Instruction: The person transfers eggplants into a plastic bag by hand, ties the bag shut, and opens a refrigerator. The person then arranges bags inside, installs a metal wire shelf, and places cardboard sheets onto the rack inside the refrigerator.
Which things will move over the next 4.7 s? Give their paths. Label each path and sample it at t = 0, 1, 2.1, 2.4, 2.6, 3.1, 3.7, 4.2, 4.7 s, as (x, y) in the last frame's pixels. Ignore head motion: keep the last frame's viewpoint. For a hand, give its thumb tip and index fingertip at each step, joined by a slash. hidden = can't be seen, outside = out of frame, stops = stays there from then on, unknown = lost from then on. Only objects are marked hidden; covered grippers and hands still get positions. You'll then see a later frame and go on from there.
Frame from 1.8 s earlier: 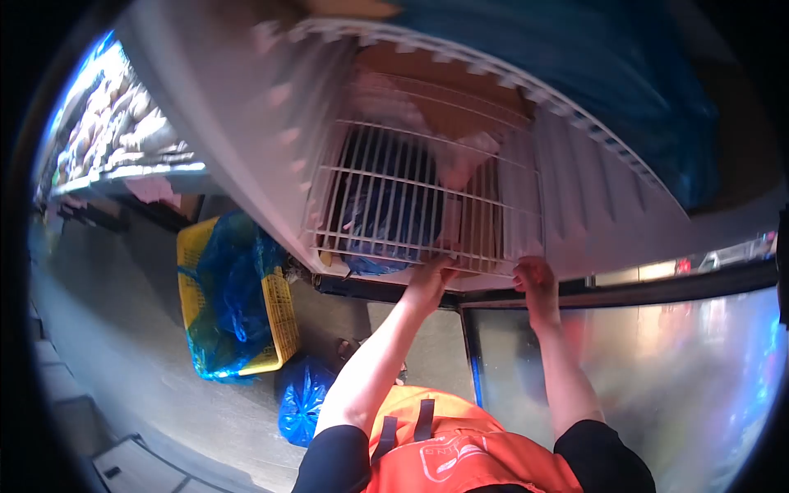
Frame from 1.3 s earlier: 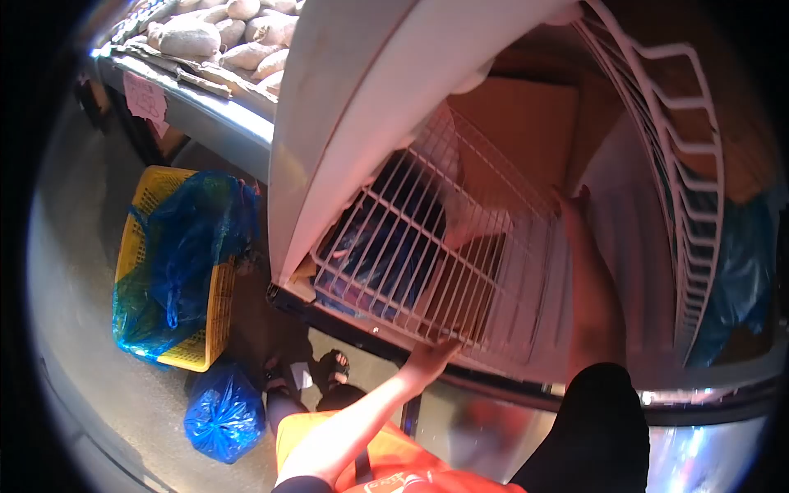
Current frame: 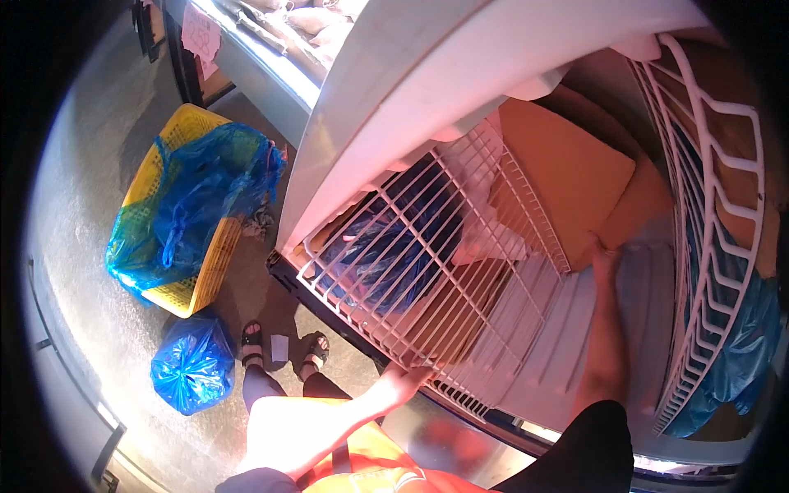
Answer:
white wire shelf: (438, 265) (423, 289) stops
creased cardboard sheet with torn corner: (561, 179) (462, 310) (210, 226) (208, 245) (212, 234) (224, 218) (169, 154) (191, 125) (170, 206)
cardboard sheet with stain: hidden (525, 388) (190, 338) (206, 340) (212, 335) (206, 323) (145, 334) hidden hidden
dented cardboard sheet: (641, 197) (641, 197) (641, 197) (616, 227) (598, 246) (552, 289) outside (174, 373) (228, 72)
left hand: (432, 371)/(433, 350) (411, 408)/(406, 382) (177, 397)/(187, 382) (194, 400)/(198, 385) (198, 399)/(201, 383) (199, 386)/(200, 371) (186, 406)/(182, 389) (185, 452)/(170, 415) (132, 128)/(128, 106)
right hand: (592, 235)/(598, 231) (559, 448)/(567, 439) (582, 244)/(585, 237) (613, 191)/(620, 188) (618, 190)/(624, 185) (622, 325)/(627, 310) (559, 466)/(575, 443) (152, 286)/(170, 198) (511, 290)/(518, 271)

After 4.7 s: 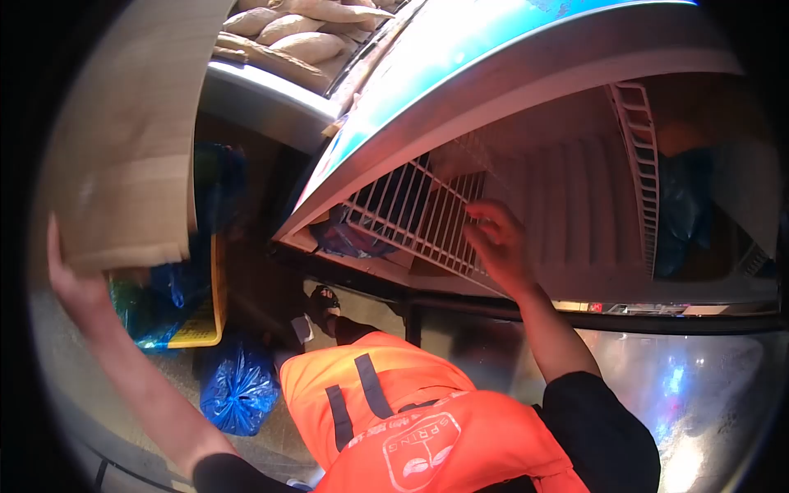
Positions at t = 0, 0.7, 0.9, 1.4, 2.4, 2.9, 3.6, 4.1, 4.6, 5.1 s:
white wire shelf: (425, 210) (425, 210) (425, 210) (425, 210) (488, 256) (510, 262) (513, 285) (479, 319) (441, 318) (449, 322)
left hand: (74, 225)/(64, 207) (163, 48)/(161, 47) (152, 120)/(146, 113) (265, 167)/(256, 157) (375, 359)/(364, 349) (381, 370)/(368, 355) (390, 366)/(376, 353) (373, 357)/(365, 344) (378, 336)/(370, 309) (373, 324)/(358, 295)
right hand: (465, 230)/(468, 210) (534, 80)/(553, 62) (532, 76)/(551, 59) (508, 105)/(509, 97) (456, 259)/(470, 232) (463, 267)/(478, 241) (469, 267)/(486, 243) (457, 267)/(476, 245) (459, 247)/(471, 230) (429, 293)/(455, 271)

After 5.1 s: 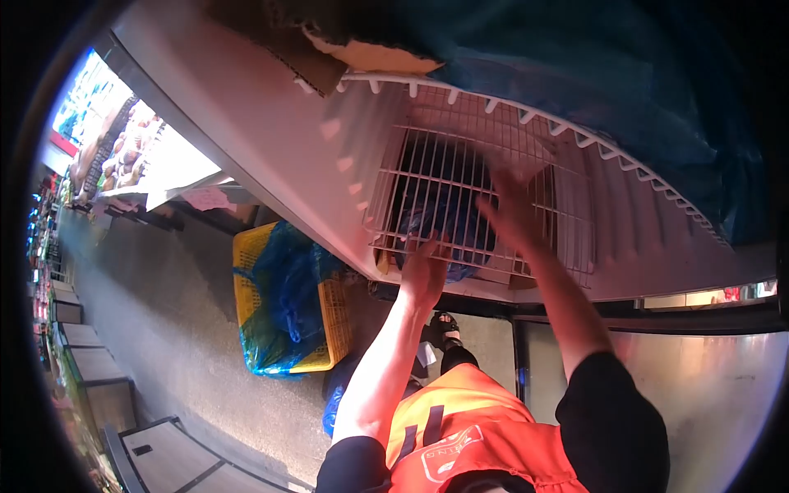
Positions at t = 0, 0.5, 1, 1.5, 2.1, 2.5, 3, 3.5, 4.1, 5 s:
white wire shelf: (481, 197) (456, 199) (465, 197) stops
creased cardboard sheet with torn corner: hidden hidden hidden hidden (116, 402) (125, 282) (137, 437) (124, 371) (181, 376) (251, 375)
cardboard sheet with stain: hidden hidden hidden hidden (156, 420) (161, 435) (168, 454) (123, 327) (258, 401) (528, 429)
dented cardboard sheet: (182, 166) (182, 166) (182, 166) (207, 129) (132, 337) (181, 377) (167, 385) (195, 384) (247, 354) (569, 294)
left hand: (435, 243)/(419, 227) (440, 240)/(423, 224) (332, 417)/(337, 415) (337, 476)/(332, 468) (193, 375)/(199, 355) (237, 432)/(232, 410) (254, 443)/(255, 417) (238, 428)/(252, 396) (261, 433)/(268, 407) (246, 438)/(257, 420)
right hand: (481, 203)/(494, 172) (494, 244)/(487, 225) (385, 311)/(371, 276) (274, 130)/(268, 129) (221, 365)/(222, 348) (207, 343)/(190, 312) (233, 391)/(228, 383) (275, 397)/(243, 354) (370, 422)/(350, 384) (629, 348)/(635, 306)

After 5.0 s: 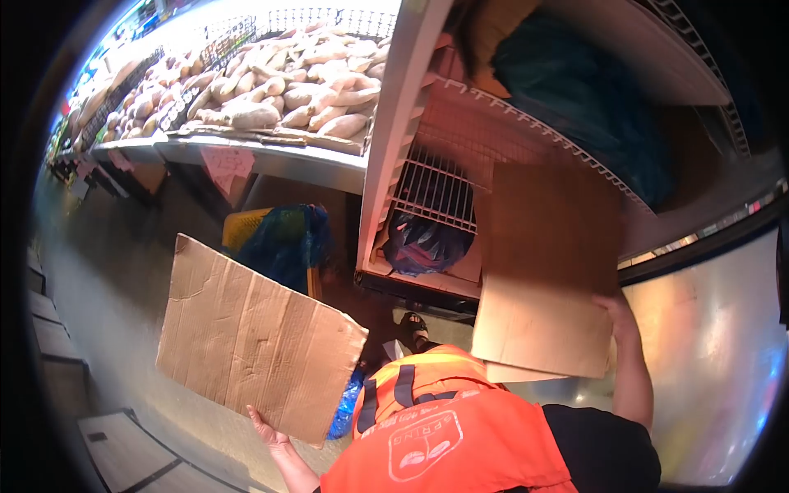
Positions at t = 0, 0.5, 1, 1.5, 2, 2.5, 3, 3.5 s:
creased cardboard sheet with torn corner: (259, 339) (236, 373) (217, 405) (227, 376) (220, 339) (404, 250) (435, 183) (444, 141)
dented cardboard sheet: (549, 265) (534, 229) (536, 211) (568, 188) (574, 196) (581, 210) stops
left hand: (248, 406)/(258, 389) (239, 434)/(244, 419) (232, 456)/(234, 443) (232, 437)/(237, 423) (227, 428)/(220, 419) (357, 278)/(357, 273) (455, 210)/(449, 194) (439, 136)/(431, 112)
right hand: (593, 298)/(594, 275) (601, 246)/(597, 235) (598, 209)/(598, 202) (590, 179)/(594, 168) (573, 193)/(573, 178) (462, 255)/(460, 249) (485, 175)/(481, 178) (455, 162)/(453, 157)

